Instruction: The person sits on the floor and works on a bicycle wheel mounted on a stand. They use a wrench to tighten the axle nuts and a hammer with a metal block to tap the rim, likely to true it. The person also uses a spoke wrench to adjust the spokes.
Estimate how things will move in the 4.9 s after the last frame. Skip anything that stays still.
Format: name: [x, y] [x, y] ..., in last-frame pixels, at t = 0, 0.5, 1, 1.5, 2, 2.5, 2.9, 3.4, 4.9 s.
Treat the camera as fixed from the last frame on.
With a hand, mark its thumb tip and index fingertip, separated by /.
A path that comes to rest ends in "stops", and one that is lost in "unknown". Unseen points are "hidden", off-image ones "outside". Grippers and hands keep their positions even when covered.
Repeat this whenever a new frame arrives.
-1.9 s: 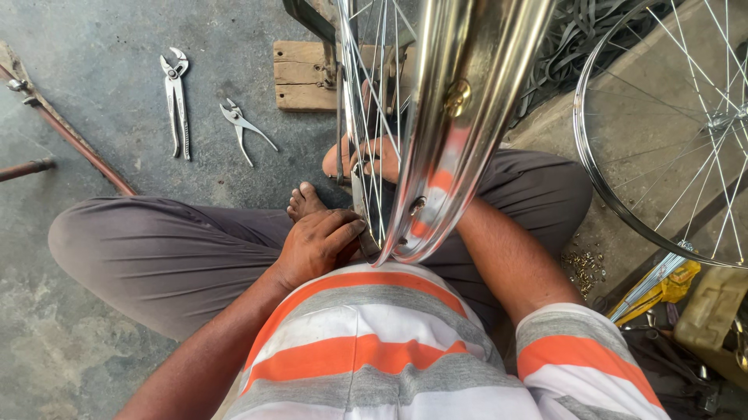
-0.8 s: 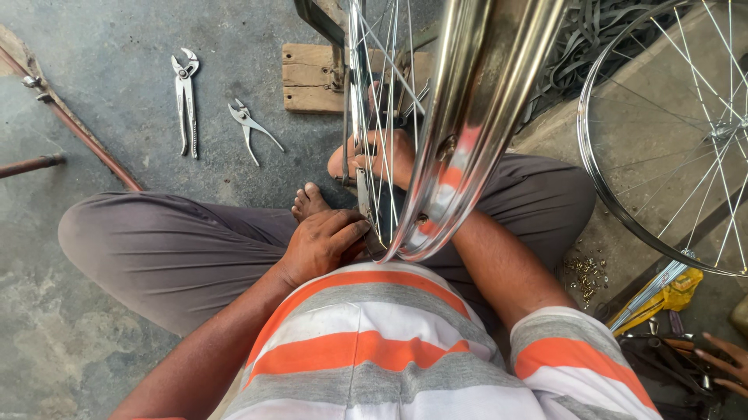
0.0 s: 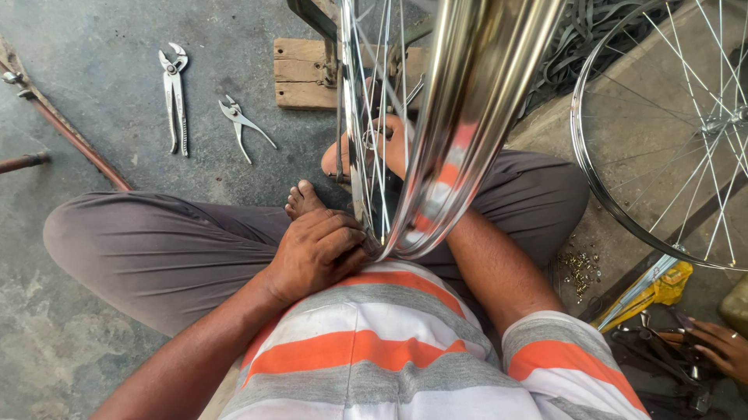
small round metal spoke wrench: [372, 138] [373, 140] [374, 139] [374, 139] [375, 139] [375, 140] [375, 140] [374, 146] [361, 164]
left hand: [368, 256]/[359, 238] [353, 233]/[354, 211] [354, 235]/[354, 214] [355, 234]/[354, 214] [357, 234]/[355, 216] [361, 248]/[360, 223] [366, 260]/[357, 230] [356, 243]/[358, 222] [354, 241]/[356, 220]
right hand: [371, 132]/[374, 121] [380, 134]/[381, 119] [380, 138]/[379, 126] [376, 131]/[378, 119] [376, 135]/[381, 120] [378, 134]/[384, 119] [379, 132]/[384, 121] [376, 143]/[376, 130] [356, 173]/[361, 157]

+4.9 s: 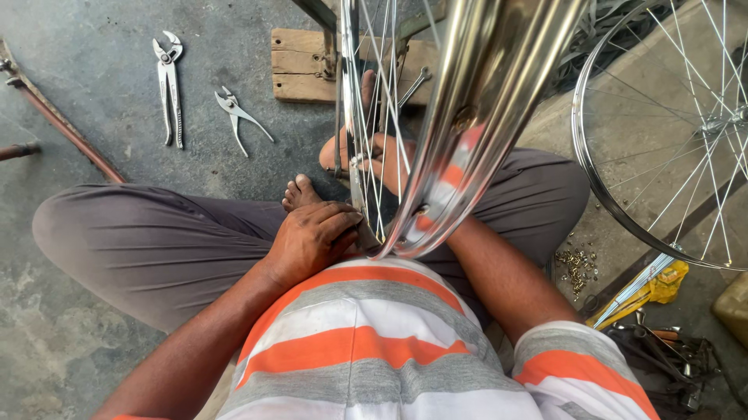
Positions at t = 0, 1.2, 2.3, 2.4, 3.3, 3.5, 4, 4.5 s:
chrome spoked bicycle wheel: [435, 120] [449, 117] [431, 118] [422, 120] [422, 122] [422, 121] [421, 119] [412, 119]
small round metal spoke wrench: [361, 159] [358, 167] [356, 171] [355, 173] [355, 170] [355, 167] [357, 193] [358, 185]
left hand: [354, 237]/[356, 216] [354, 232]/[356, 212] [346, 221]/[350, 203] [328, 168]/[340, 170] [360, 176]/[352, 164] [361, 164]/[347, 159] [355, 194]/[371, 183] [355, 204]/[350, 199]
right hand: [356, 167]/[361, 151] [367, 177]/[361, 161] [358, 176]/[348, 169] [357, 179]/[347, 171] [379, 241]/[380, 217] [380, 232]/[386, 226] [381, 253]/[389, 235] [382, 238]/[387, 223]

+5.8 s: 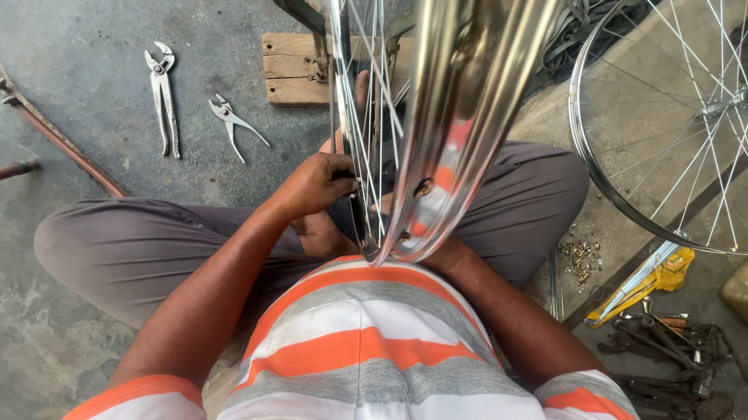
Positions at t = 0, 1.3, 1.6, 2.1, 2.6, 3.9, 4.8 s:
chrome spoked bicycle wheel: [416, 123] [420, 123] [421, 122] [425, 121] [425, 123] [426, 122] [444, 127]
small round metal spoke wrench: [353, 180] [350, 162] [350, 165] [307, 159] [309, 156] [327, 161] [348, 162]
left hand: [353, 186]/[359, 178] [354, 162]/[349, 152] [355, 169]/[350, 155] [316, 161]/[306, 143] [315, 161]/[304, 143] [331, 168]/[326, 150] [356, 171]/[361, 161]
right hand: [382, 237]/[382, 217] [385, 246]/[382, 224] [383, 236]/[383, 219] [380, 253]/[385, 235] [386, 261]/[393, 238] [381, 254]/[385, 231] [391, 262]/[394, 240]

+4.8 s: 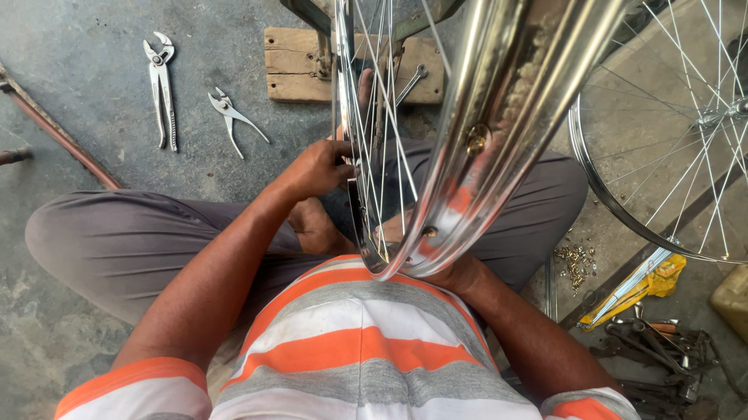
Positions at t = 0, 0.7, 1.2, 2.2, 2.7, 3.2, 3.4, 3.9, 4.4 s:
chrome spoked bicycle wheel: [446, 128] [431, 124] [436, 125] [441, 123] [436, 124] [432, 125] [428, 121] [427, 122] [421, 124]
small round metal spoke wrench: [348, 161] [354, 175] [306, 150] [346, 165] [352, 167] [354, 164] [351, 162] [351, 164] [342, 158]
left hand: [356, 170]/[361, 160] [361, 178]/[358, 158] [311, 154]/[307, 135] [347, 171]/[345, 153] [355, 172]/[354, 154] [347, 160]/[344, 147] [358, 161]/[348, 135] [363, 175]/[357, 163] [342, 155]/[345, 123]
right hand: [390, 262]/[393, 240] [383, 256]/[391, 226] [384, 263]/[392, 239] [387, 252]/[394, 244] [380, 250]/[385, 243] [380, 247]/[383, 239] [379, 248]/[380, 221] [380, 251]/[381, 239] [380, 242]/[379, 221]

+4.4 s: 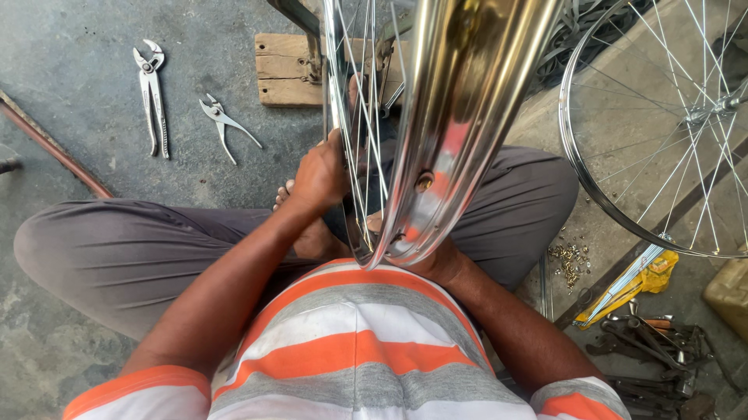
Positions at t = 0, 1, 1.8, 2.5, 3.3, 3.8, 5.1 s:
small round metal spoke wrench: [334, 162] [315, 150] [342, 165] [340, 169] [310, 136] [310, 137] [312, 142]
left hand: [334, 158]/[337, 127] [322, 154]/[314, 139] [351, 167]/[344, 154] [338, 164]/[350, 149] [313, 138]/[311, 121] [310, 140]/[309, 124] [312, 144]/[313, 128]
right hand: [374, 245]/[373, 223] [374, 250]/[375, 234] [375, 249]/[380, 233] [373, 241]/[375, 223] [410, 296]/[431, 260] [370, 267]/[384, 244] [371, 264]/[383, 251]

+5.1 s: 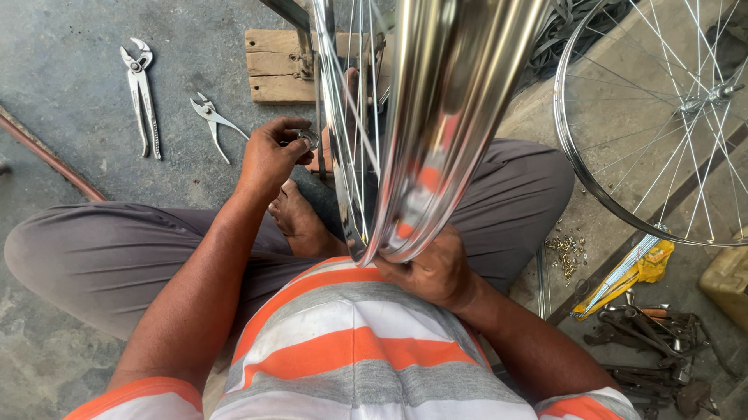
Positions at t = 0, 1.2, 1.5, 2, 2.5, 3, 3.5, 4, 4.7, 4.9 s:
chrome spoked bicycle wheel: [402, 124] [406, 122] [409, 126] [420, 122] [429, 123] [424, 124] [410, 114] [412, 118] [404, 122] [414, 121]
small round metal spoke wrench: [306, 139] [306, 141] [308, 144] [329, 154] [334, 160] [337, 162] [334, 151] [336, 149] [334, 159] [339, 164]
left hand: [306, 141]/[307, 125] [306, 143]/[308, 126] [309, 143]/[309, 127] [329, 157]/[327, 139] [340, 165]/[338, 148] [340, 167]/[350, 159] [334, 151]/[340, 137] [344, 161]/[338, 149] [340, 158]/[344, 152] [342, 168]/[354, 162]
right hand: [369, 261]/[380, 247] [375, 263]/[382, 238] [374, 253]/[376, 235] [369, 257]/[372, 240] [379, 265]/[377, 237] [374, 262]/[379, 236] [368, 270]/[376, 243] [367, 276]/[376, 242] [367, 272]/[373, 249] [375, 273]/[379, 250]

